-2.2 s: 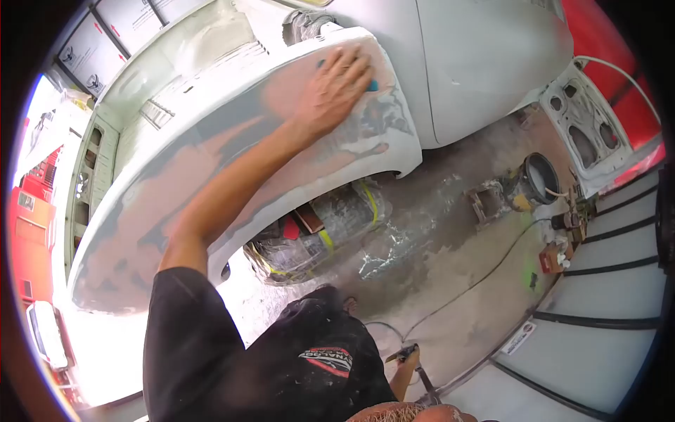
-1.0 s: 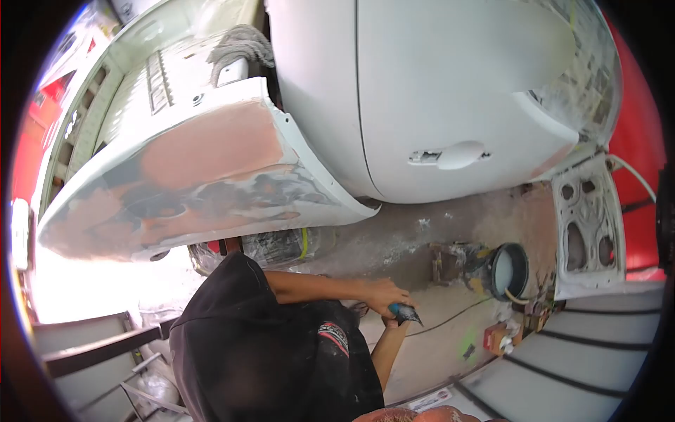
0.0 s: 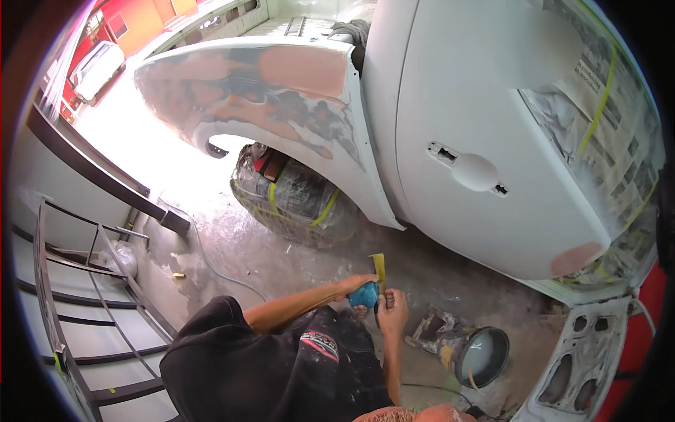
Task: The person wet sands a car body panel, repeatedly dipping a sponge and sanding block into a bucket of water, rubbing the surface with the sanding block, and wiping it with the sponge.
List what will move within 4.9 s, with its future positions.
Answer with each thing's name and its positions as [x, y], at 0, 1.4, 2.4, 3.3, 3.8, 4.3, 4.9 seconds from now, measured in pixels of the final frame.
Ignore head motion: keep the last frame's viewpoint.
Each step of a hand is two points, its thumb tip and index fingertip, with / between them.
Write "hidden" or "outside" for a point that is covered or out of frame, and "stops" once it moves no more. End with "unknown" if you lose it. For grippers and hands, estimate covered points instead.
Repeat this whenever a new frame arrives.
blue sponge: [364, 295] [398, 355] [423, 369] [438, 355] [480, 367] [483, 349] [463, 358]
long sanding block with yellow sandpaper: [379, 289] [414, 347] [433, 370] [451, 352] [474, 391] [466, 388] [465, 387]
left hand: [376, 276]/[376, 287] [409, 338]/[407, 334] [441, 357]/[435, 350] [455, 345]/[447, 349] [487, 368]/[480, 363] [490, 349]/[484, 339] [462, 359]/[462, 356]
right hand: [383, 297]/[390, 291] [421, 349]/[427, 333] [441, 362]/[447, 348] [453, 358]/[455, 347] [488, 383]/[481, 378] [479, 381]/[471, 378] [477, 381]/[471, 376]

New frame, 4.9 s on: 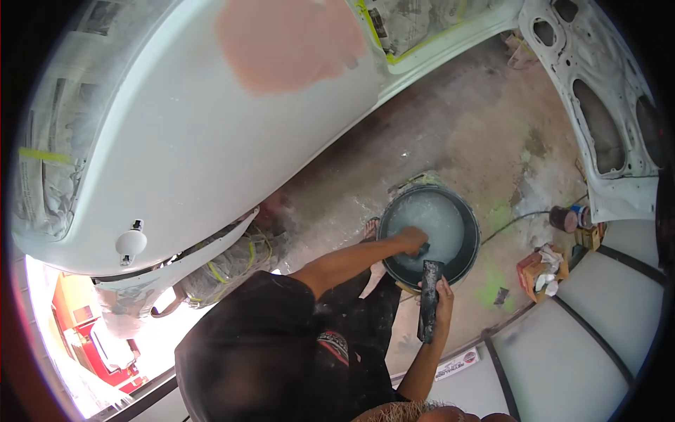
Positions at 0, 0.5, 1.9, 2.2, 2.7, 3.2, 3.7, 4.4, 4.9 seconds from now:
blue sponge: [419, 249] [219, 105] [260, 294] [257, 343] [264, 337] [256, 317] [252, 302] [398, 246] [411, 239]
long sanding block with yellow sandpaper: [429, 301] [429, 299] [431, 294] [423, 281] [336, 276] [296, 288] [327, 284] [429, 241] [436, 258]
left hand: [417, 253]/[417, 246] [224, 127]/[208, 105] [265, 298]/[255, 297] [262, 343]/[256, 346] [268, 337]/[265, 338] [258, 316]/[261, 317] [247, 294]/[254, 293] [399, 245]/[386, 221] [415, 230]/[416, 228]
right hand: [437, 283]/[436, 272] [439, 281]/[436, 271] [440, 272]/[425, 277] [428, 257]/[414, 268] [332, 254]/[335, 258] [284, 271]/[295, 265] [315, 261]/[329, 252] [432, 220]/[423, 226] [430, 231]/[434, 238]

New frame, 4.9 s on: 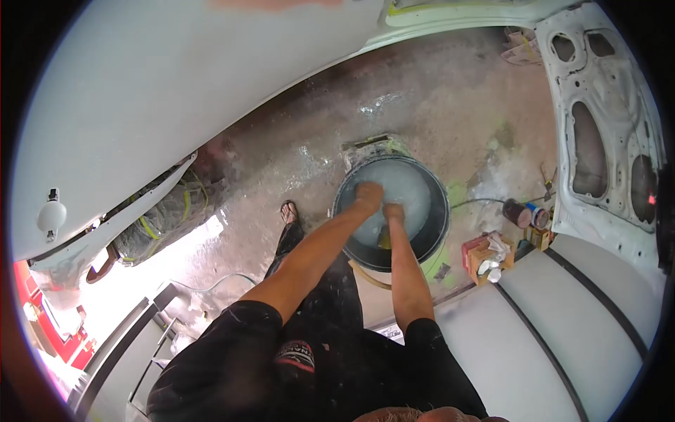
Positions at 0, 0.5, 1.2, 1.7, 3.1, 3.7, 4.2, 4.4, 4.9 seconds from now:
blue sponge: [372, 214] [381, 207] [104, 305] [51, 303] hidden hidden [43, 293] stops
long sanding block with yellow sandpaper: [388, 230] [400, 208] [173, 275] [43, 287] [45, 284] [45, 285] [44, 286] [39, 290] [37, 288]
left hand: [373, 199]/[374, 196] [375, 222]/[371, 214] [108, 323]/[94, 289] [51, 302]/[48, 303] [40, 290]/[39, 289] stops
right hand: [386, 201]/[388, 208] [396, 187]/[392, 195] [136, 254]/[143, 238] [45, 289]/[38, 294] [47, 279]/[41, 282] [46, 277]/[40, 281] [46, 283]/[41, 286] [40, 286]/[34, 289] unknown

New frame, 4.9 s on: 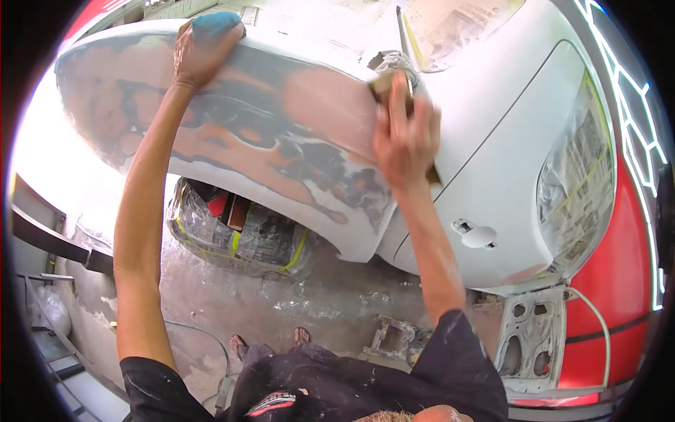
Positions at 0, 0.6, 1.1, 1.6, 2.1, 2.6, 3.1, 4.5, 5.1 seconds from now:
blue sponge: [216, 26] [216, 34] [219, 34] [222, 38] [225, 41] hidden hidden [211, 27] [214, 25]
long sanding block with yellow sandpaper: [405, 129] [328, 90] [342, 117] [374, 151] [393, 169] [376, 167] [330, 137] [350, 123] [350, 103]
left hand: [235, 30]/[226, 23] [237, 33]/[225, 26] [238, 31]/[223, 23] [237, 34]/[223, 29] [234, 27]/[219, 24] [230, 27]/[222, 27] [230, 27]/[222, 28] [218, 24]/[218, 26] [228, 26]/[222, 21]
right hand: [383, 108]/[399, 78] [299, 81]/[283, 50] [319, 116]/[306, 87] [358, 149]/[347, 124] [368, 156]/[357, 134] [359, 162]/[349, 138] [307, 135]/[284, 109] [329, 120]/[311, 92] [327, 101]/[315, 65]

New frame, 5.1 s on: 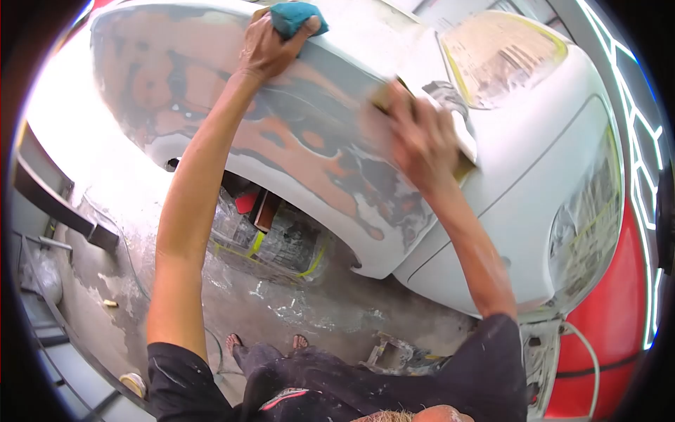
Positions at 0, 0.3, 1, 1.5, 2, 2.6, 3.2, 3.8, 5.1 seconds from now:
blue sponge: [296, 19] [297, 21] [300, 18] [299, 18] [298, 18] [300, 22] [300, 27] [300, 31] [300, 48]
long sanding block with yellow sandpaper: [424, 131] [426, 137] [469, 187] [480, 190] [482, 182] [458, 184] [430, 152] [409, 128] [373, 88]
left hand: [314, 25]/[303, 18] [317, 22]/[314, 26] [325, 21]/[318, 20] [322, 22]/[312, 20] [313, 18]/[306, 15] [323, 24]/[318, 25] [316, 24]/[311, 22] [306, 18]/[304, 25] [311, 20]/[309, 28]
right hand: [402, 124]/[399, 89] [399, 124]/[396, 91] [453, 181]/[460, 155] [459, 173]/[468, 145] [466, 171]/[477, 143] [438, 176]/[442, 149] [409, 148]/[406, 118] [386, 116]/[379, 85] [339, 79]/[330, 48]

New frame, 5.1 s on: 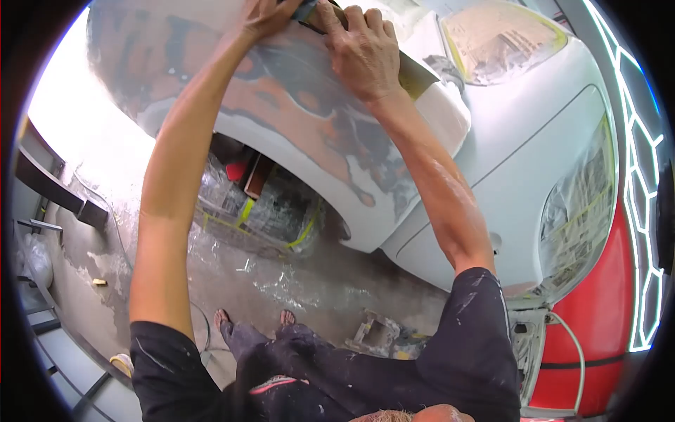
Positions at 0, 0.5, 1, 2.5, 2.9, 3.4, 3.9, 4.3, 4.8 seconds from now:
blue sponge: [302, 11] outside outside outside outside outside [363, 40] [470, 220] [393, 313]
long sanding block with yellow sandpaper: [371, 50] [369, 31] [385, 51] [461, 139] [409, 86] [363, 62] [437, 284] [389, 329] [362, 321]
left hand: outside outside outside outside outside outside [374, 45]/[379, 3] [455, 221]/[494, 204] [408, 315]/[387, 318]
right hand: [338, 40]/[332, 10] [324, 20]/outside [357, 41]/[344, 15] [442, 132]/[441, 106] [378, 84]/[370, 52] [327, 57]/[315, 31] [433, 285]/[444, 267] [391, 313]/[396, 300] [373, 311]/[363, 313]

